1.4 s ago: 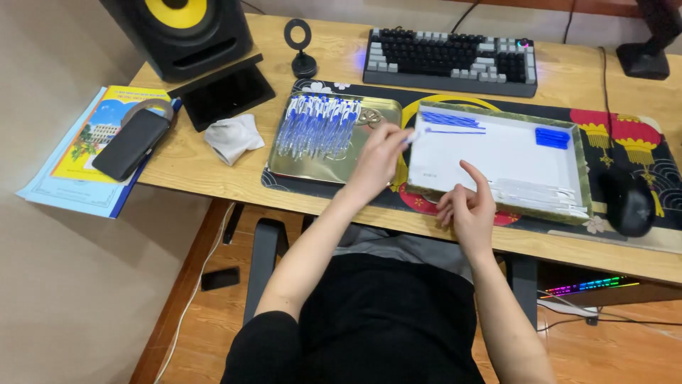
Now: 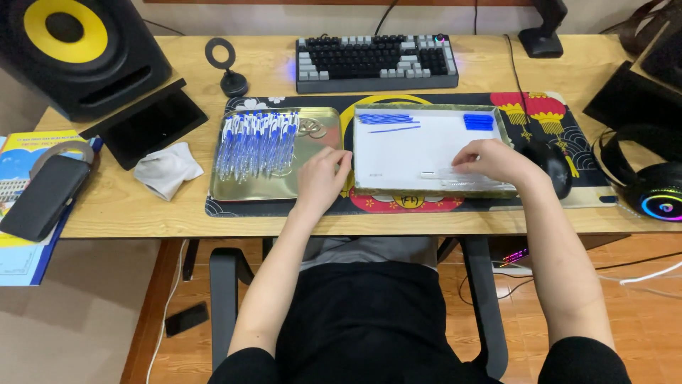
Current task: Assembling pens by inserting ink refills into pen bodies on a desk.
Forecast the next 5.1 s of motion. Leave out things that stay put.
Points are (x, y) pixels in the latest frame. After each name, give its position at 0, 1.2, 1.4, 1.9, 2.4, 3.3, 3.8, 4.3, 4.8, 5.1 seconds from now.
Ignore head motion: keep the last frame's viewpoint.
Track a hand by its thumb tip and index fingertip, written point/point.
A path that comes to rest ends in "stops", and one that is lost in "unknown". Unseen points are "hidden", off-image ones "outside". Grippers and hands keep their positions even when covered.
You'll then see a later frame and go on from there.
clear pen barrel with white clip: (454, 174) (351, 107) (343, 106) (349, 115) (352, 135) (358, 144) (358, 145) (358, 146) (345, 135) (346, 138)
small metal spring: (376, 175) hidden hidden hidden (389, 124) (386, 133) (384, 135) hidden hidden hidden
left hand: (350, 156)/(351, 158) (329, 120)/(337, 117) (337, 126)/(338, 105) (347, 138)/(346, 108) (359, 141)/(362, 129) (359, 149)/(363, 136) (360, 150)/(362, 138) (361, 150)/(363, 139) (352, 142)/(349, 130) (353, 140)/(351, 133)
right hand: (455, 172)/(454, 165) (378, 183)/(377, 175) (379, 179)/(377, 174) (384, 164)/(381, 157) (396, 129)/(394, 116) (390, 133)/(389, 124) (387, 137)/(385, 131) (386, 138)/(385, 132) (391, 130)/(391, 126) (387, 134)/(390, 134)

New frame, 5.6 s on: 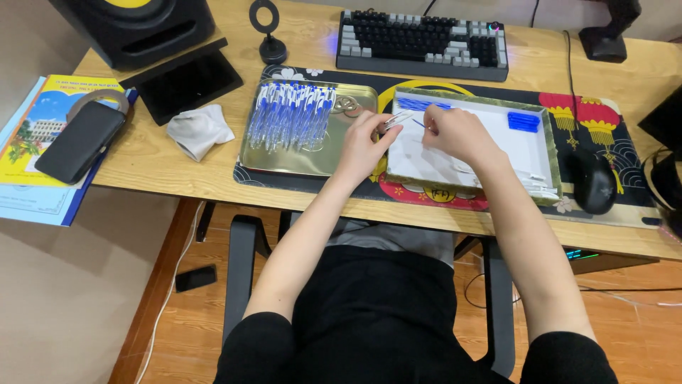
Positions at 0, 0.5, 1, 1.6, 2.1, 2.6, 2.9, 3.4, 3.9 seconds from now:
clear pen barrel with white clip: (383, 127) (385, 131) (386, 131) (390, 138) (392, 138) (389, 136) (392, 135) (394, 139) (397, 138)
blue ink refill: (425, 127) (442, 122) (460, 106) (469, 115) (435, 124) hidden hidden hidden hidden
blue pen plunger: hidden hidden hidden hidden hidden hidden hidden (504, 135) (475, 133)
left hand: (398, 128)/(392, 118) (404, 131)/(398, 124) (398, 132)/(399, 122) (403, 140)/(406, 130) (405, 139)/(407, 129) (405, 137)/(406, 125) (405, 138)/(406, 125) (407, 140)/(411, 128) (408, 142)/(414, 130)
right hand: (428, 136)/(430, 128) (445, 127)/(437, 111) (456, 112)/(457, 104) (452, 121)/(446, 118) (424, 132)/(421, 125) (521, 139)/(521, 139) (523, 132)/(527, 141) (506, 141)/(503, 128) (472, 133)/(463, 130)

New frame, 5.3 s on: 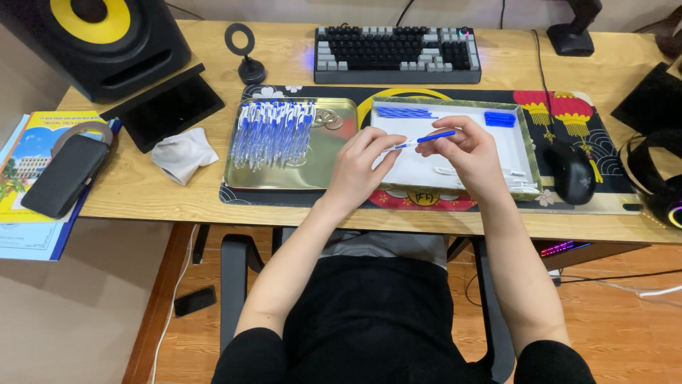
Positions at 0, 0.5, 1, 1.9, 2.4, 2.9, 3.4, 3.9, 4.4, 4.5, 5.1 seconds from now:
clear pen barrel with white clip: (384, 150) (384, 152) (383, 152) (385, 156) (381, 157) (378, 156) (298, 125) (306, 126) (316, 125) (316, 126) (318, 131)
blue pen plunger: (436, 137) (433, 138) (424, 140) (407, 151) (403, 155) (399, 151) hidden hidden hidden hidden hidden
clear pen barrel with white clip: hidden hidden hidden hidden hidden hidden (462, 170) (462, 170) (467, 171) (468, 171) (399, 137)
left hand: (396, 149)/(405, 140) (395, 150)/(403, 142) (393, 151)/(401, 142) (396, 157)/(401, 144) (392, 160)/(391, 152) (392, 157)/(392, 150) (304, 118)/(296, 111) (314, 119)/(300, 112) (322, 118)/(317, 115) (325, 120)/(323, 114) (406, 135)/(413, 171)
right hand: (436, 143)/(434, 126) (432, 142)/(430, 134) (435, 142)/(432, 132) (428, 157)/(416, 146) (422, 165)/(416, 152) (433, 163)/(422, 153) (483, 153)/(471, 152) (485, 152)/(476, 149) (465, 174)/(465, 170) (466, 174)/(464, 169) (427, 152)/(428, 138)

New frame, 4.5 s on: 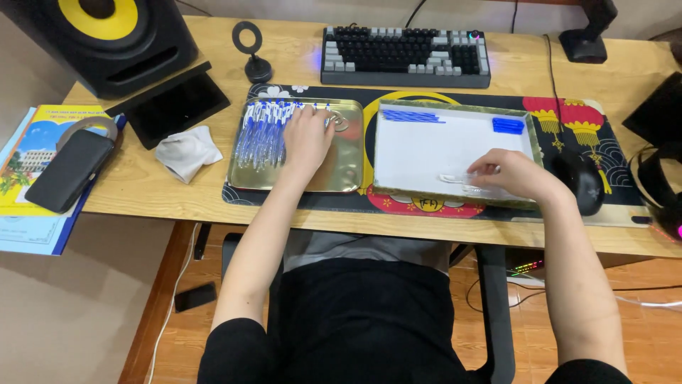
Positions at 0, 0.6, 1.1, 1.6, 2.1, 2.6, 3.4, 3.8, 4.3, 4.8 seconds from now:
clear pen barrel with white clip: (473, 179) (404, 143) (376, 162) (379, 165) (380, 166) (375, 159) (383, 158) (383, 154) (380, 157) (377, 153)
left hand: (330, 123)/(328, 116) (411, 142)/(417, 179) (390, 164)/(393, 168) (391, 167)/(395, 171) (392, 167)/(397, 171) (383, 162)/(393, 156) (391, 160)/(395, 149) (390, 160)/(390, 151) (386, 160)/(389, 151) (379, 157)/(383, 147)
right hand: (471, 182)/(469, 176) (433, 160)/(434, 146) (383, 180)/(382, 163) (383, 182)/(397, 182) (387, 182)/(398, 179) (395, 186)/(398, 182) (401, 174)/(404, 166) (416, 146)/(415, 136) (412, 145)/(412, 134) (412, 140)/(413, 124)

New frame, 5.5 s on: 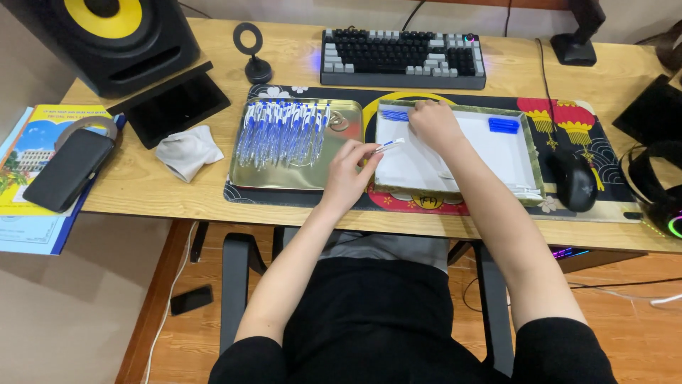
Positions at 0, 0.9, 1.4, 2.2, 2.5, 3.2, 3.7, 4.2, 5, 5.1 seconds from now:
clear pen barrel with white clip: (375, 150) (361, 140) (365, 146) (370, 144) (370, 145) (372, 146) (374, 146) (377, 147) (383, 149) (383, 149)
blue ink refill: (410, 115) (422, 116) (408, 134) hidden hidden hidden hidden hidden hidden hidden
blue pen plunger: hidden hidden hidden hidden hidden (501, 110) (454, 121) (436, 142) (430, 139) (429, 139)
left hand: (381, 156)/(380, 147) (366, 144)/(364, 135) (372, 149)/(372, 141) (378, 148)/(377, 139) (378, 148)/(376, 140) (379, 150)/(378, 141) (379, 151)/(379, 142) (380, 150)/(383, 142) stops
right hand: (416, 121)/(416, 119) (438, 120)/(435, 113) (434, 133)/(431, 129) (504, 134)/(505, 125) (504, 134)/(505, 128) (499, 117)/(502, 105) (461, 119)/(460, 109) (425, 145)/(423, 138) (435, 143)/(429, 135) (433, 143)/(427, 136)

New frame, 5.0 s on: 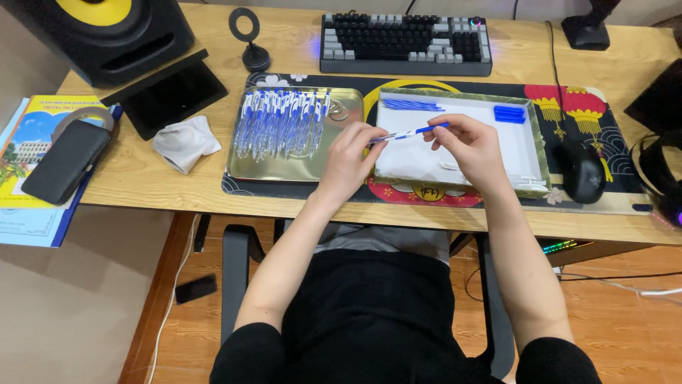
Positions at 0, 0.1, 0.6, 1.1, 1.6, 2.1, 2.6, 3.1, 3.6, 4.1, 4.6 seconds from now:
clear pen barrel with white clip: (383, 139) (383, 139) (382, 139) (385, 144) (383, 146) (385, 150) (386, 155) (380, 155) (388, 160) (387, 156) (386, 153)
blue pen plunger: (432, 128) (431, 128) (421, 131) (411, 141) (405, 140) (408, 147) (409, 153) (403, 150) (411, 158) (408, 152) (407, 143)
left hand: (383, 142)/(387, 134) (383, 142)/(386, 135) (382, 143)/(385, 135) (388, 146)/(389, 143) (387, 152)/(389, 144) (388, 154)/(390, 147) (390, 159)/(393, 151) (388, 159)/(389, 151) (392, 164)/(394, 156) (386, 158)/(391, 155) (390, 160)/(393, 148)
right hand: (436, 131)/(430, 123) (435, 131)/(428, 124) (435, 133)/(430, 126) (423, 143)/(421, 143) (439, 143)/(427, 140) (428, 157)/(418, 144) (435, 160)/(422, 151) (433, 173)/(432, 146) (430, 175)/(424, 151) (422, 177)/(418, 151) (425, 177)/(427, 144)

